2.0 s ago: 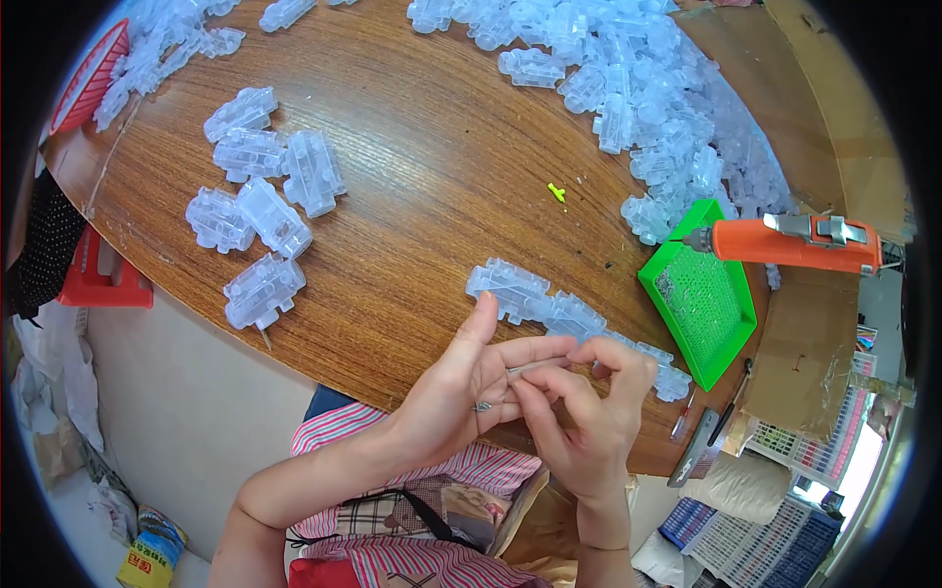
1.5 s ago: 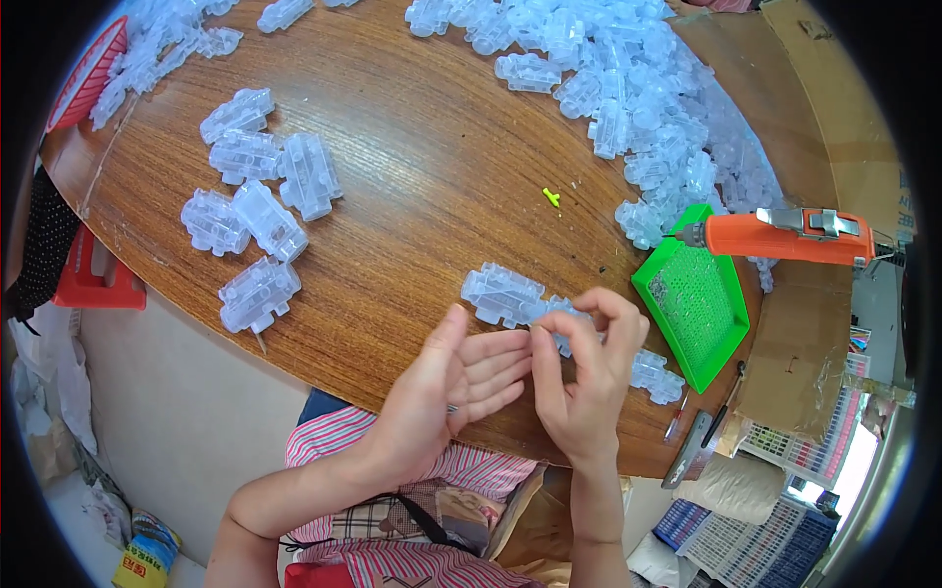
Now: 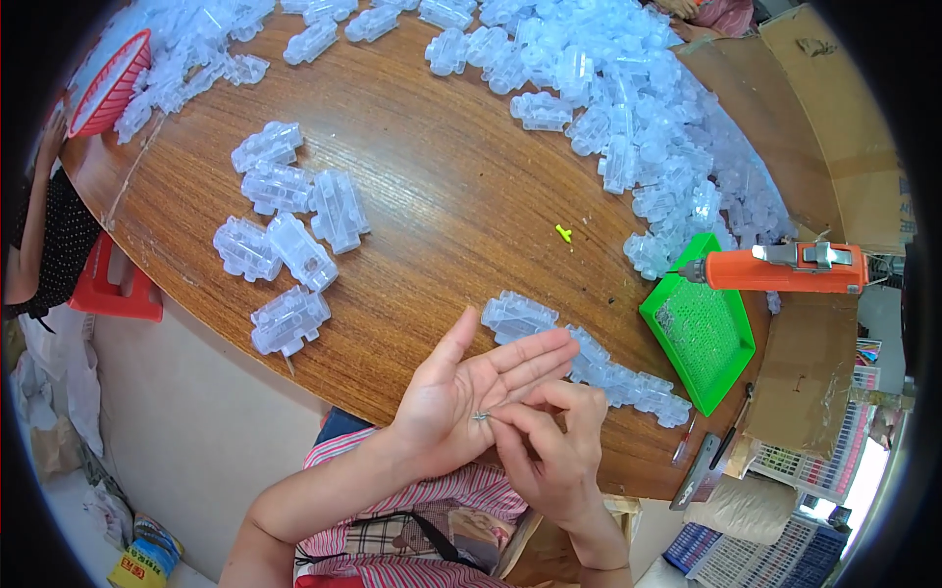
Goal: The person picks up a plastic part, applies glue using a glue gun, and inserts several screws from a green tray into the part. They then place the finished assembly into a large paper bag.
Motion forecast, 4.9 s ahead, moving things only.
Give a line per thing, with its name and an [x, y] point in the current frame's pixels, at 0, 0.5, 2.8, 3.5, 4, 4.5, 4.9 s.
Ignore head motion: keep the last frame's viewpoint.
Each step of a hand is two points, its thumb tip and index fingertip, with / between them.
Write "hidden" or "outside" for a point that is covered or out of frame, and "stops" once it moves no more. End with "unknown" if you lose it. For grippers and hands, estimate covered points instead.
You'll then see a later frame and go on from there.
orange electric screwdriver: [782, 269] [782, 269] [782, 269] [796, 271] [788, 356] [625, 558] [602, 562]
clear plastic part: [518, 318] [518, 318] [518, 318] [508, 303] [433, 450] [460, 467] [462, 464]
left hand: [468, 308]/[561, 339] [487, 335]/[530, 359] [668, 396]/[665, 383] [503, 332]/[505, 272] [465, 474]/[439, 445] [457, 457]/[461, 457] [463, 459]/[460, 459]
right hand: [495, 429]/[498, 411] [523, 316]/[526, 306] outside [707, 214]/[713, 195] [813, 356]/[752, 241] [635, 587]/[575, 474] outside/[539, 491]

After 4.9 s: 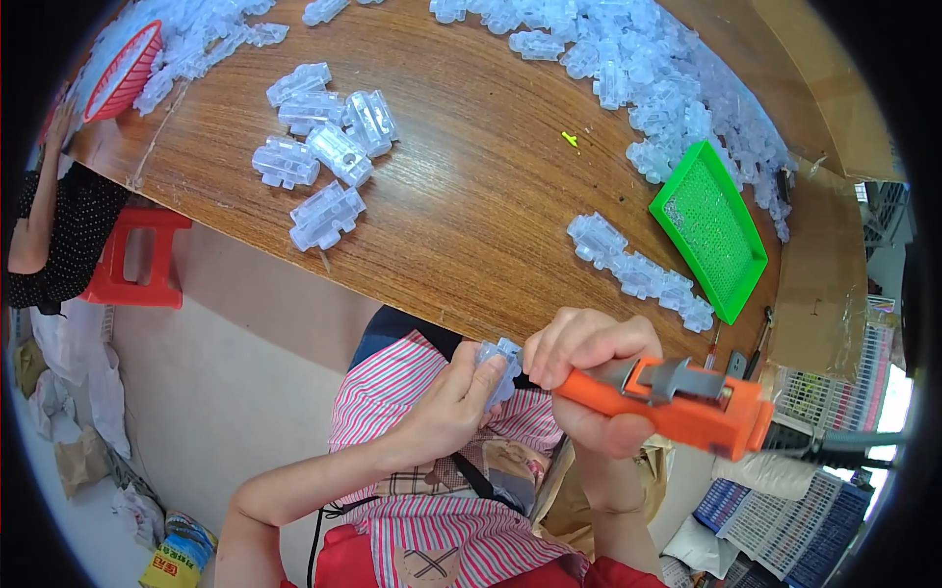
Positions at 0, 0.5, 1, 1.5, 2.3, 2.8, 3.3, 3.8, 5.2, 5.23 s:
orange electric screwdriver: [662, 403] [692, 390] [674, 395] [651, 418] [665, 405] [645, 419] [758, 346] [752, 374] [696, 407] [695, 413]
clear plastic part: [497, 367] [499, 370] [497, 362] [498, 358] [489, 353] [486, 349] [517, 200] [521, 190] stops
clear plastic part: [596, 240] [596, 240] [596, 240] [596, 240] [596, 240] [596, 240] [596, 240] [593, 282] [500, 352] [501, 352]
left hand: [498, 363]/[494, 369] [494, 362]/[485, 356] [497, 360]/[490, 358] [499, 359]/[489, 358] [494, 360]/[483, 346] [492, 358]/[477, 348] [511, 203]/[489, 161] [572, 308]/[582, 255] [514, 373]/[472, 357] [513, 372]/[472, 356]
right hand: [649, 459]/[582, 342] [693, 461]/[592, 329] [681, 480]/[602, 340] [626, 489]/[554, 363] [669, 469]/[599, 355] [613, 490]/[554, 351] [786, 385]/[727, 288] [775, 403]/[724, 292] [719, 477]/[627, 358] [713, 478]/[622, 363]

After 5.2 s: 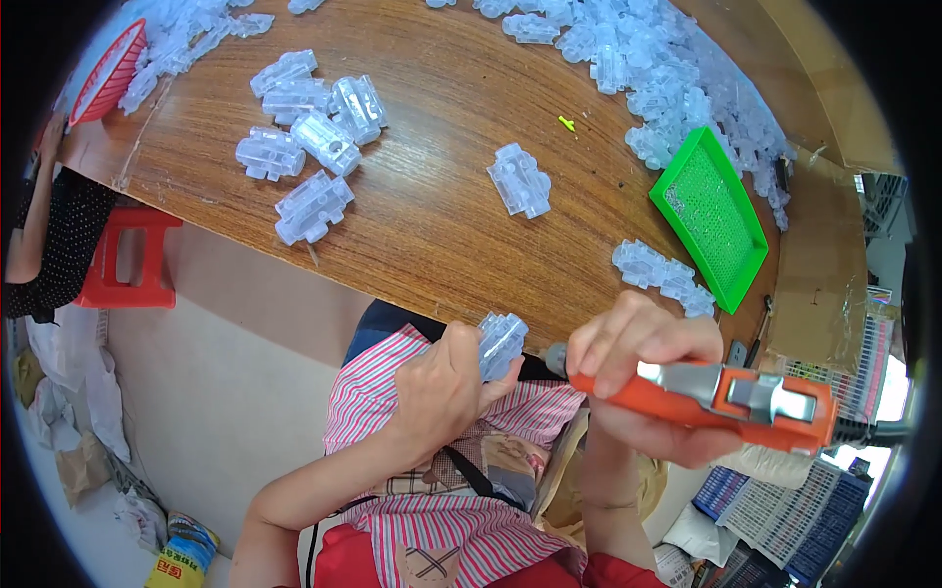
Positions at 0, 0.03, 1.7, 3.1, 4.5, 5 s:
orange electric screwdriver: [706, 400] [706, 407] [679, 408] [795, 285] [677, 404] [731, 411]
clear plastic part: [499, 344] [499, 343] [484, 336] [507, 192] stops
clear plastic part: [639, 263] [639, 263] [639, 263] [651, 269] [506, 366] [504, 368]
left hand: [513, 366]/[470, 349] [512, 365]/[470, 348] [486, 351]/[475, 360] [633, 284]/[647, 238] [494, 345]/[503, 370] [493, 350]/[495, 352]
right hand: [731, 473]/[636, 350] [726, 474]/[631, 355] [675, 465]/[606, 357] [788, 260]/[766, 229] [633, 425]/[585, 343] [774, 492]/[678, 363]

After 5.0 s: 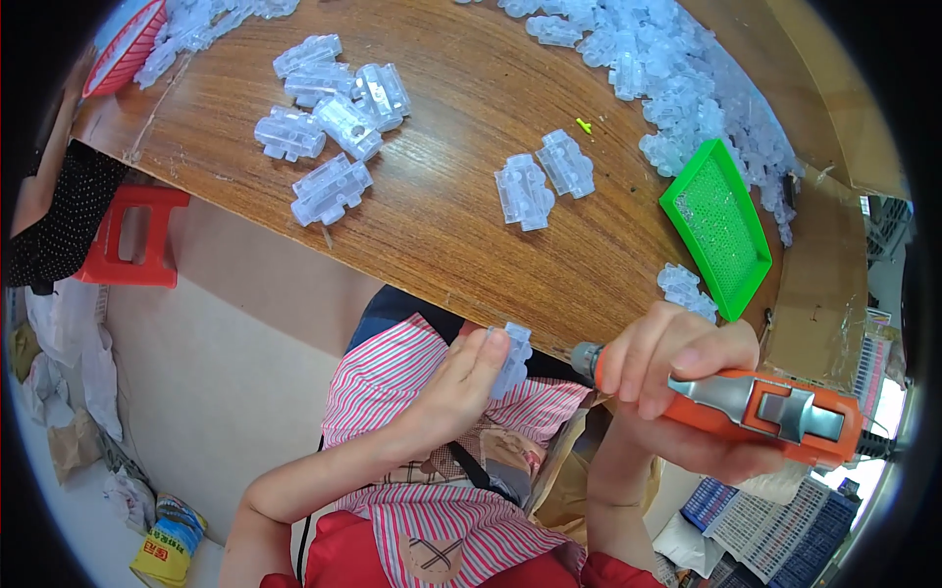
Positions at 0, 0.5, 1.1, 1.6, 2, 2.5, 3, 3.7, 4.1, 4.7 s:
orange electric screwdriver: [736, 407] [687, 391] [673, 392] [729, 396] [705, 394] [684, 387] [671, 407] [805, 326] [805, 343] [755, 371]
clear plastic part: [509, 360] [505, 344] [501, 341] [499, 342] [488, 334] [487, 335] [488, 333] [537, 224] [541, 202] [541, 202]
clear plastic part: [679, 284] [679, 284] [679, 284] [679, 284] [679, 284] [679, 284] [679, 284] [679, 284] [684, 284] [510, 362]
left hand: [499, 342]/[500, 345] [505, 344]/[494, 345] [504, 347]/[491, 341] [503, 349]/[488, 335] [487, 338]/[482, 321] [493, 342]/[482, 329] [492, 339]/[478, 329] [520, 235]/[492, 192] [666, 292]/[669, 255] [521, 388]/[514, 353]
right hand: [774, 489]/[689, 357] [658, 429]/[615, 350] [653, 471]/[563, 332] [767, 501]/[662, 356] [726, 486]/[639, 346] [718, 477]/[624, 344] [615, 500]/[564, 354] [819, 337]/[772, 279] [815, 348]/[769, 296] [791, 432]/[718, 325]

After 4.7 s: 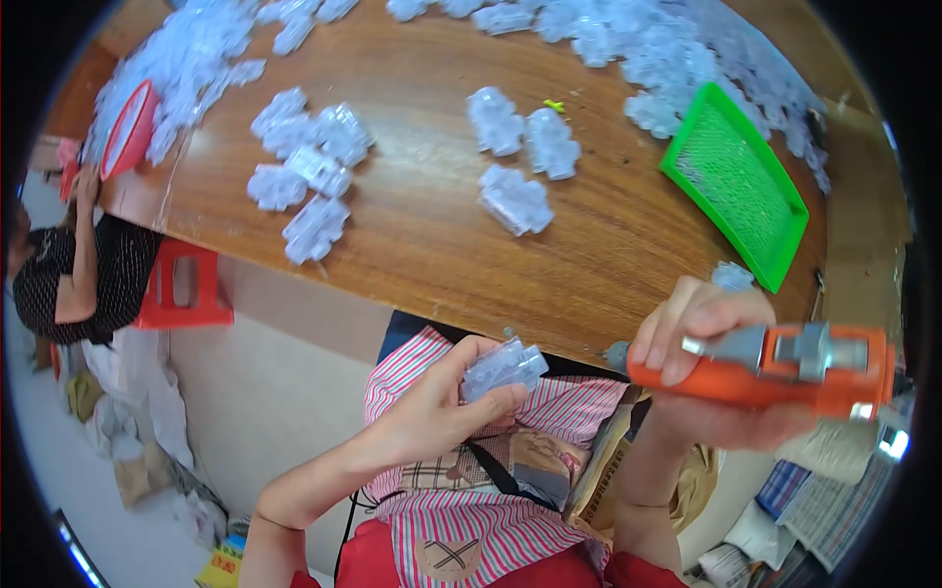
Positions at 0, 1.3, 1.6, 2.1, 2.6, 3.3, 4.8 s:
orange electric screwdriver: [758, 367] [713, 429] [672, 417] [619, 424] [708, 415] [617, 421] [710, 282]
clear plastic part: [503, 370] [494, 356] [503, 354] [502, 349] [503, 345] [490, 346] hidden
left hand: [517, 395]/[514, 360] [491, 359]/[494, 352] [500, 363]/[495, 355] [503, 358]/[492, 356] [503, 356]/[491, 355] [498, 353]/[481, 338] [708, 278]/[700, 243]
right hand: [813, 445]/[699, 313] [770, 542]/[639, 373] [720, 546]/[584, 367] [585, 452]/[536, 352] [764, 514]/[625, 337] [566, 474]/[536, 360] [692, 344]/[687, 280]

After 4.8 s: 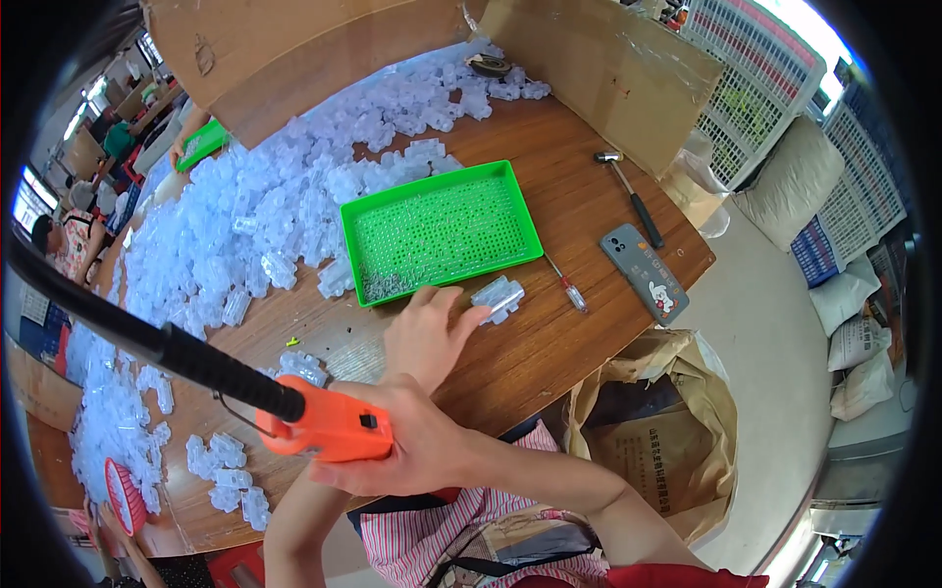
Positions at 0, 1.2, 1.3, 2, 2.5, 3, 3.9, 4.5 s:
orange electric screwdriver: [327, 422] [469, 397] [468, 426] [459, 475] [487, 454] [458, 471] [480, 447] [464, 487]
clear plastic part: [497, 298] [392, 508] [397, 506] [395, 498] [394, 503] [396, 502] [382, 501] [387, 496]
left hand: [481, 313]/[456, 296] [393, 507]/[402, 488] [399, 507]/[407, 492] [400, 508]/[403, 498] [392, 508]/[402, 497] [402, 507]/[400, 501] [386, 500]/[389, 490] [390, 499]/[391, 492]
right hand: [311, 478]/[322, 431] [348, 504]/[313, 475] [348, 543]/[313, 495] [349, 587]/[318, 523] outside/[314, 521] [341, 555]/[321, 515] outside/[310, 519] [347, 580]/[326, 530]

